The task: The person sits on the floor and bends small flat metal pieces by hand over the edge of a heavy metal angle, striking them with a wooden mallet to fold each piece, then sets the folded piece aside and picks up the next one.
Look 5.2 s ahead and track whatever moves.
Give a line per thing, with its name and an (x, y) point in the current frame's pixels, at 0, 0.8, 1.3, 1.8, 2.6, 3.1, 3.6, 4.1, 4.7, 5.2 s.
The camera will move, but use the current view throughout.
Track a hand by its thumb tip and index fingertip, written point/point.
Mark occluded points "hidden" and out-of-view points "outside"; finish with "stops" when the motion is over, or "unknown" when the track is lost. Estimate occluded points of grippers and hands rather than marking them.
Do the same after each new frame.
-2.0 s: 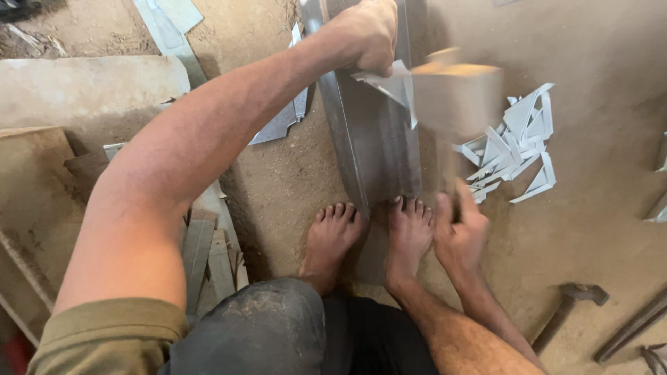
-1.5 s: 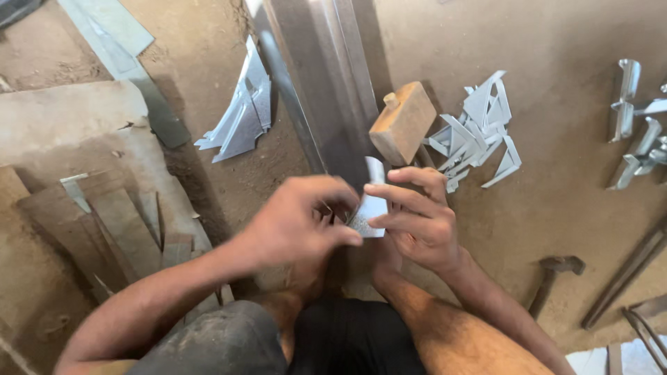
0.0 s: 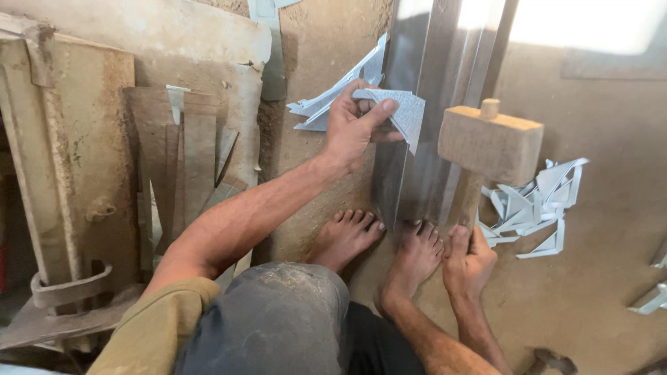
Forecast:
wooden mallet: (488, 146) (533, 135) (618, 164) (633, 152) (526, 147) (588, 170) (509, 151) (607, 205) (450, 160) (498, 150)
triangular sheet metal piece: (402, 112) (404, 114) (405, 111) (406, 116) (476, 142) (456, 137) (454, 136) (518, 168) hidden hidden
left hand: (391, 103)/(383, 96) (393, 101)/(388, 94) (398, 102)/(391, 83) (409, 116)/(391, 94) (459, 133)/(484, 113) (421, 165)/(430, 154) (421, 163)/(432, 145) (470, 190)/(500, 178) (331, 123)/(340, 106) (393, 148)/(404, 127)
right hand: (465, 228)/(457, 234) (475, 223)/(464, 233) (523, 243)/(498, 240) (501, 227)/(464, 226) (479, 221)/(471, 213) (497, 231)/(491, 216) (475, 234)/(475, 222) (518, 263)/(512, 249) (439, 234)/(433, 228) (460, 231)/(451, 230)

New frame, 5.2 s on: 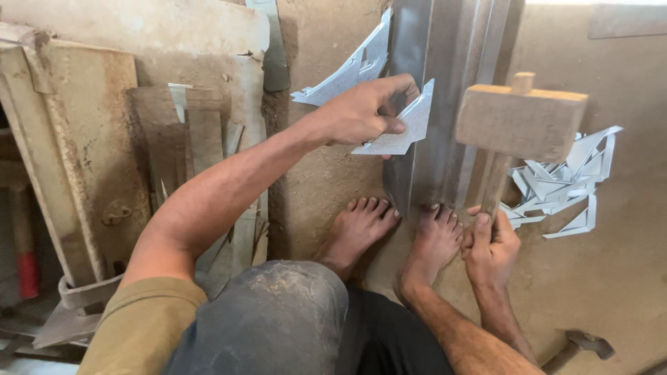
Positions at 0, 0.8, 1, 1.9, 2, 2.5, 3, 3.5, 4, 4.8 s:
wooden mallet: (519, 123) (525, 130) (631, 178) (644, 253) (494, 137) (643, 145) (504, 117) (644, 121) (550, 122) (522, 143)
triangular sheet metal piece: (406, 127) (408, 125) (409, 126) (408, 124) (409, 123) (408, 120) (409, 118) (464, 98) (462, 100) (469, 203)
left hand: (403, 130)/(414, 106) (403, 125)/(412, 103) (401, 126)/(412, 105) (404, 126)/(404, 112) (400, 127)/(396, 116) (405, 123)/(394, 104) (408, 123)/(396, 126) (451, 72)/(455, 69) (445, 75)/(445, 73) (435, 212)/(443, 196)
right hand: (480, 212)/(471, 212) (483, 205)/(483, 212) (543, 268)/(527, 247) (552, 265)/(521, 243) (458, 212)/(463, 222) (536, 228)/(500, 226) (461, 207)/(445, 221) (544, 222)/(557, 199) (495, 218)/(510, 199) (462, 228)/(485, 210)

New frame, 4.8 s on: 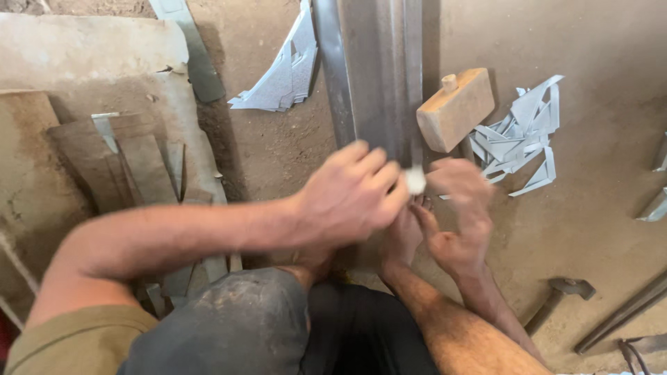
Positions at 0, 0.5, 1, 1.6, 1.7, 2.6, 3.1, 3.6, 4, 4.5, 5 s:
wooden mallet: (456, 110) (459, 109) (494, 123) (548, 87) (618, 200) (574, 66) (556, 53) (462, 71) (505, 73) (571, 110) (506, 106)
triangular sheet metal piece: (415, 181) (348, 89) (347, 88) (348, 86) (349, 87) (348, 83) (348, 82) (344, 81) (427, 71) (411, 90) (408, 90)
left hand: (385, 196)/(389, 179) (344, 93)/(342, 90) (325, 77)/(332, 75) (330, 75)/(335, 75) (331, 77)/(336, 77) (333, 75)/(334, 70) (350, 87)/(324, 63) (350, 84)/(326, 56) (409, 101)/(419, 78) (381, 126)/(386, 114) (381, 129)/(387, 111)
right hand: (417, 205)/(433, 184) (448, 172)/(472, 149) (444, 198)/(440, 197) (479, 187)/(465, 189) (516, 233)/(490, 212) (495, 166)/(463, 182) (468, 159)/(439, 174) (430, 164)/(420, 186) (475, 165)/(471, 151) (481, 181)/(475, 168) (466, 183)/(464, 171)

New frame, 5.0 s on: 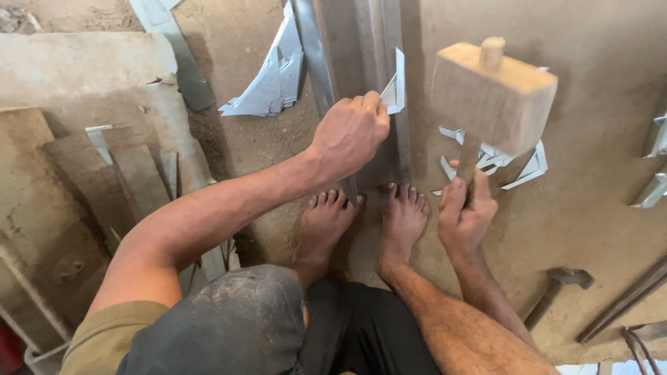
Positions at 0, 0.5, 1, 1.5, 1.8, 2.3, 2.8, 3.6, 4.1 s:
wooden mallet: (492, 99) (520, 240) (504, 245) (504, 245) (501, 245) (526, 226) (477, 78) (606, 247) (595, 231)
left hand: (370, 128)/(375, 110) (418, 187)/(438, 149) (352, 214)/(349, 139) (374, 176)/(366, 107) (270, 103)/(258, 84) (358, 126)/(362, 93) (362, 118)/(367, 94) (360, 119)/(366, 97) (362, 119)/(362, 97)
right hand: (457, 177)/(454, 165) (385, 206)/(392, 188) (397, 187)/(386, 186) (445, 209)/(450, 194) (397, 220)/(393, 199) (518, 264)/(537, 256) (470, 178)/(458, 183) (561, 244)/(532, 230) (486, 212)/(480, 205)

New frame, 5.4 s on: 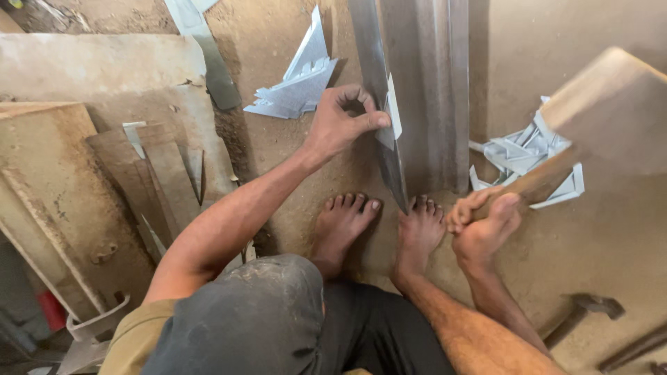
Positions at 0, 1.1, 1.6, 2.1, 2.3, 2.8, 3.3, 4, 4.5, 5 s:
wooden mallet: (615, 115) (651, 100) (551, 88) (513, 112) (510, 114) (550, 103) (470, 117) (513, 91) outside outside
triangular sheet metal piece: (390, 117) (450, 70) (446, 71) (437, 215) (409, 209) (389, 91) (386, 83) (394, 89) stops
left hand: (385, 120)/(372, 118) (441, 54)/(426, 41) (433, 56)/(424, 46) (410, 224)/(415, 204) (408, 196)/(412, 178) (368, 88)/(370, 84) (372, 84)/(369, 81) (374, 84)/(371, 74) (374, 84)/(371, 76) (383, 87)/(369, 61)
right hand: (489, 191)/(465, 201) (527, 195)/(529, 176) (499, 197)/(502, 181) (442, 221)/(450, 208) (441, 212)/(443, 205) (541, 192)/(558, 191) (475, 203)/(487, 202) (472, 183)/(482, 180) (558, 196)/(526, 190) (639, 237)/(571, 224)

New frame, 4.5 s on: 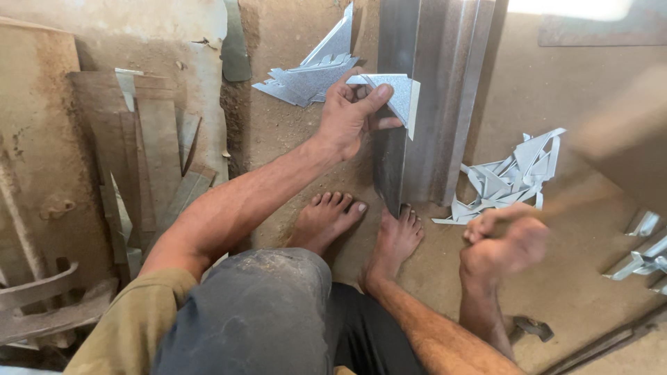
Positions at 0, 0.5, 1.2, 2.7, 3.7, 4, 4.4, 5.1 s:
wooden mallet: (631, 141) (639, 170) (619, 128) (511, 125) (491, 159) (458, 142) (501, 131) (520, 112)
triangular sheet metal piece: (400, 98) (403, 100) (400, 99) (453, 115) hidden hidden hidden hidden
triangular sheet metal piece: hidden hidden hidden hidden hidden (343, 91) (396, 124) (396, 122)
left hand: (384, 89)/(382, 82) (396, 93)/(387, 66) (404, 103)/(385, 77) (417, 145)/(429, 125) (321, 91)/(341, 57) (331, 104)/(340, 85) (393, 128)/(402, 107) (392, 126)/(405, 106)
right hand: (528, 217)/(500, 210) (588, 259)/(534, 244) (508, 209)/(466, 210) (481, 208)/(496, 191) (457, 227)/(466, 208) (442, 225)/(452, 206) (462, 219)/(459, 212) (468, 198)/(471, 210)

